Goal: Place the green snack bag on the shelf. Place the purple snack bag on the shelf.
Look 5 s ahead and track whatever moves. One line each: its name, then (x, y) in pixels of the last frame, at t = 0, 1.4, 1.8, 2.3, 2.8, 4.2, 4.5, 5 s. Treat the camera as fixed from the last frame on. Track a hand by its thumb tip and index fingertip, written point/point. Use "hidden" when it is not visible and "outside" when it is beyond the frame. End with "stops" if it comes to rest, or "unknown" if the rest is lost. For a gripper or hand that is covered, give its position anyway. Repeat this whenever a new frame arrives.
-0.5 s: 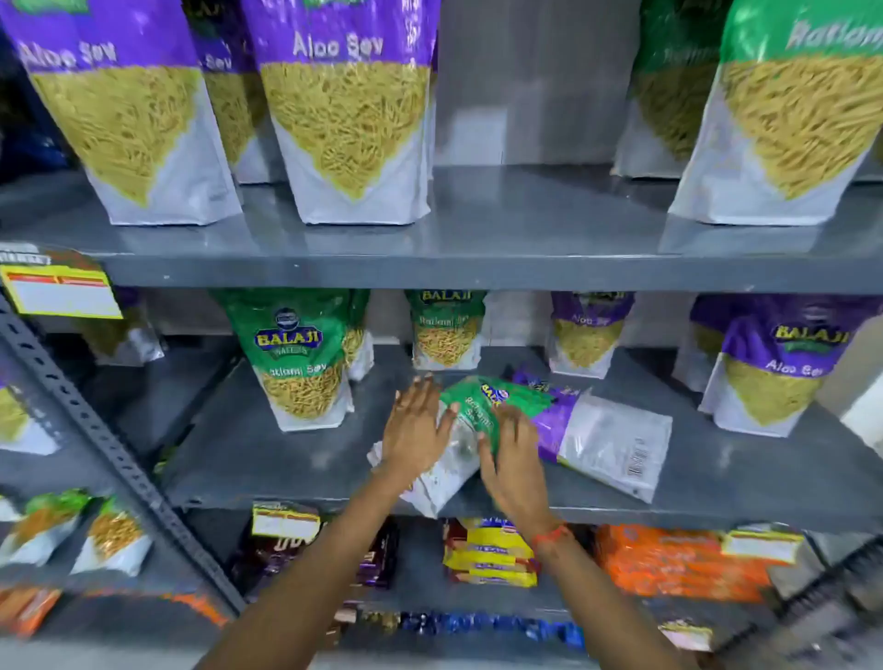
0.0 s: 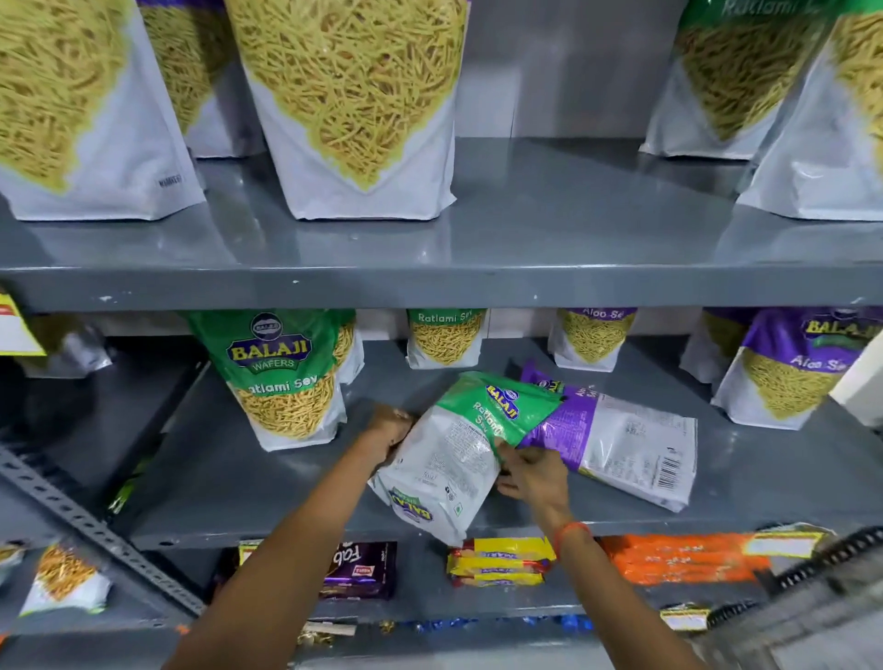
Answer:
green Ratlami Sev snack bag: (462, 449) (452, 374) (456, 375) (456, 367) stops
purple Aloo Sev snack bag: (610, 437) (610, 437) (610, 437) (607, 436) (584, 438) (620, 372) (613, 372) (646, 360)
left hand: (414, 421)/(409, 427) (490, 431)/(438, 408) (440, 432)/(427, 409) (450, 449)/(426, 443) (593, 470)/(599, 468) (646, 428)/(595, 398) (610, 425)/(580, 393) (668, 405)/(607, 365)
right hand: (495, 444)/(497, 466) (512, 379)/(478, 391) (484, 411)/(485, 369) (513, 399)/(533, 360) (633, 398)/(629, 405) (669, 412)/(659, 391) (641, 421)/(649, 384) (699, 399)/(718, 361)

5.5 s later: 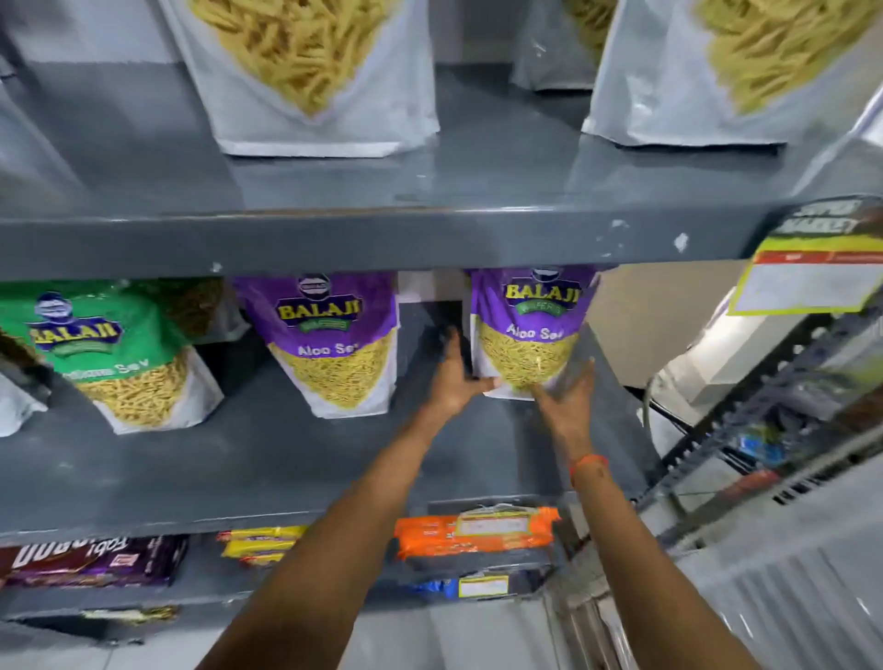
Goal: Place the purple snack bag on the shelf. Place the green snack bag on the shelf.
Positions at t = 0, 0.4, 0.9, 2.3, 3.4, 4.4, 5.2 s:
green Ratlami Sev snack bag: (108, 351) (108, 351) (108, 351) (108, 351) (108, 351) (79, 413) (37, 423)
purple Aloo Sev snack bag: (328, 338) (328, 338) (328, 338) (366, 392) (388, 399) stops
purple Aloo Sev snack bag: (530, 327) (530, 333) (564, 385) (575, 407) (575, 407) (575, 407) hidden
left hand: (499, 383)/(460, 333) (512, 418)/(490, 381) (533, 484)/(508, 445) (316, 489)/(303, 477) (106, 418)/(17, 383) (73, 515)/(70, 479) outside
right hand: (527, 386)/(573, 356) (541, 409)/(554, 368) (568, 477)/(580, 428) (373, 484)/(390, 449) (137, 426)/(184, 375) (105, 497)/(135, 462) outside

